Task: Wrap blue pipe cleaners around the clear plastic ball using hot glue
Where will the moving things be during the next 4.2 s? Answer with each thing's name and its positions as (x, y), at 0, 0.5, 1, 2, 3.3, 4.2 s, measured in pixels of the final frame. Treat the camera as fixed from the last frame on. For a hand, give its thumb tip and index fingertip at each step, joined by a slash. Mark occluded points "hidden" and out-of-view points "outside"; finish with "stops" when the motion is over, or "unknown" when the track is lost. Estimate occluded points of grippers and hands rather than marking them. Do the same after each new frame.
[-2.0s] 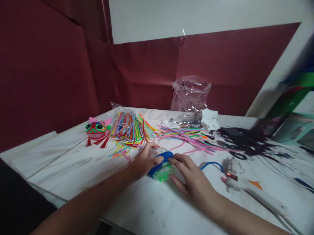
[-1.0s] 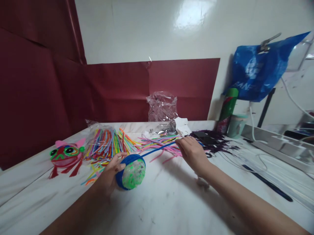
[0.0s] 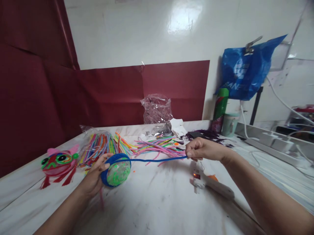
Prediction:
clear plastic ball with green base and blue wrapping: (116, 170) (114, 166) (111, 166) (136, 181) (129, 174) (132, 182)
blue pipe cleaner: (158, 159) (153, 153) (151, 152) (163, 166) (164, 155) (167, 156)
left hand: (111, 164)/(112, 154) (109, 161)/(109, 154) (109, 159)/(107, 154) (129, 175)/(129, 168) (130, 182)/(127, 162) (149, 166)/(147, 169)
right hand: (186, 156)/(191, 160) (181, 149)/(185, 154) (181, 152)/(186, 158) (138, 195)/(142, 172) (162, 152)/(168, 161) (161, 156)/(158, 159)

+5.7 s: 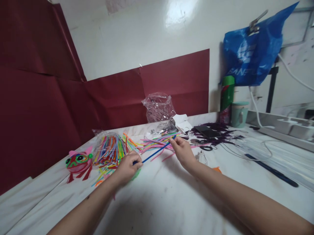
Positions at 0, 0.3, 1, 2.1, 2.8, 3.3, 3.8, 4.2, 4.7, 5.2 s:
blue pipe cleaner: (157, 152) (159, 150) (164, 149) (158, 150) (160, 165) (163, 159) (163, 155) (163, 154) (157, 151) (176, 159)
left hand: (142, 163)/(141, 168) (150, 157)/(151, 156) (162, 154)/(159, 157) (149, 140)/(153, 145) (130, 180)/(134, 160) (142, 177)/(143, 163) (144, 167)/(146, 170) (144, 167)/(144, 170) (141, 163)/(143, 166) (128, 190)/(131, 158)
right hand: (169, 138)/(176, 147) (166, 139)/(170, 149) (172, 133)/(175, 140) (164, 141)/(167, 144) (173, 134)/(168, 142) (156, 155)/(156, 160) (156, 158)/(155, 160) (156, 155)/(161, 164) (174, 134)/(172, 140) (155, 173)/(152, 158)

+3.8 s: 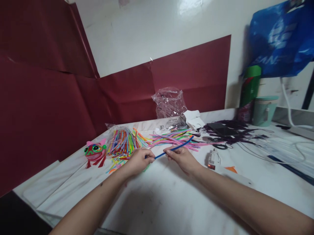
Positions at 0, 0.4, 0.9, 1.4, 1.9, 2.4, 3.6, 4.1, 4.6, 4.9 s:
clear plastic ball with green base and blue wrapping: (146, 166) (147, 165) (145, 165) (146, 160) (157, 154) (160, 157) (159, 161) (157, 160) (158, 160) (154, 158)
blue pipe cleaner: (173, 149) (173, 148) (167, 145) (186, 154) (193, 149) (186, 149) (185, 144) (182, 141) (180, 140) (187, 140)
left hand: (153, 159)/(155, 162) (153, 159)/(154, 162) (151, 155)/(152, 158) (138, 179)/(141, 151) (160, 161)/(152, 142) (152, 153)/(153, 150) (158, 163)/(155, 152) (158, 164)/(154, 150) (160, 167)/(153, 150) (155, 161)/(150, 148)
right hand: (165, 151)/(164, 153) (166, 148)/(170, 157) (185, 128)/(183, 135) (164, 166)/(161, 152) (161, 160)/(159, 142) (167, 155)/(162, 145) (164, 160)/(161, 148) (161, 160)/(162, 147) (162, 162)/(162, 148) (164, 156)/(163, 149)

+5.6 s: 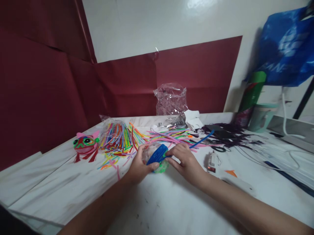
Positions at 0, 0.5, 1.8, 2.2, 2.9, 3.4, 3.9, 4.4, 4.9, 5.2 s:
clear plastic ball with green base and blue wrapping: (156, 157) (156, 159) (155, 158) (155, 159) (153, 157) (151, 154) stops
blue pipe cleaner: (192, 146) (195, 152) (194, 153) (195, 154) (161, 125) (176, 128) (200, 135) (210, 152) (173, 124) (190, 122)
left hand: (159, 164)/(150, 146) (159, 164)/(151, 146) (160, 166)/(150, 146) (160, 167)/(151, 146) (150, 152)/(149, 146) (155, 161)/(143, 142) (154, 163)/(143, 140) (154, 163)/(143, 141) (153, 159)/(143, 142) (151, 157)/(142, 141)
right hand: (165, 158)/(166, 158) (167, 159)/(167, 160) (166, 158)/(166, 160) (166, 159)/(166, 161) (167, 159)/(164, 155) (164, 159)/(164, 154) (164, 160)/(162, 155) (165, 159)/(164, 157) (167, 152)/(170, 156) (169, 149)/(171, 155)

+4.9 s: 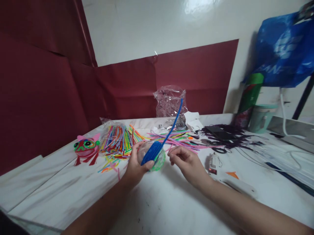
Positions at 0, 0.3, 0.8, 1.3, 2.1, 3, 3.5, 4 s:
blue pipe cleaner: (174, 126) (190, 124) (165, 118) (164, 119) (178, 119) (184, 120) (186, 121) (183, 121)
white hot glue gun: (220, 174) (220, 174) (220, 174) (224, 176) (191, 172) stops
left hand: (154, 161)/(144, 144) (152, 159)/(142, 143) (145, 150)/(142, 140) (145, 150)/(143, 140) (150, 160)/(147, 144) (152, 162)/(149, 145) stops
right hand: (168, 154)/(171, 158) (170, 151)/(172, 157) (208, 130)/(208, 136) (240, 188)/(236, 186) (190, 186)/(182, 181) (191, 182)/(184, 182) (191, 182)/(184, 184) (190, 182)/(184, 185)

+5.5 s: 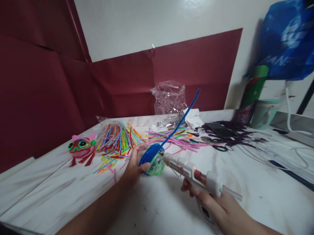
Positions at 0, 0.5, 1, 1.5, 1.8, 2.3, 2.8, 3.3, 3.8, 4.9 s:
white hot glue gun: (194, 174) (193, 179) (193, 179) (194, 178) (194, 176) (193, 178) (194, 177) (194, 176) (195, 178) (193, 181)
right hand: (192, 184)/(186, 191) (190, 190)/(184, 195) (190, 191)/(184, 197) (190, 188)/(184, 194) (192, 187)/(185, 193) (189, 190)/(184, 193) (191, 187)/(186, 194) (192, 187)/(186, 194) (192, 191)/(185, 194) (191, 194)/(184, 201)

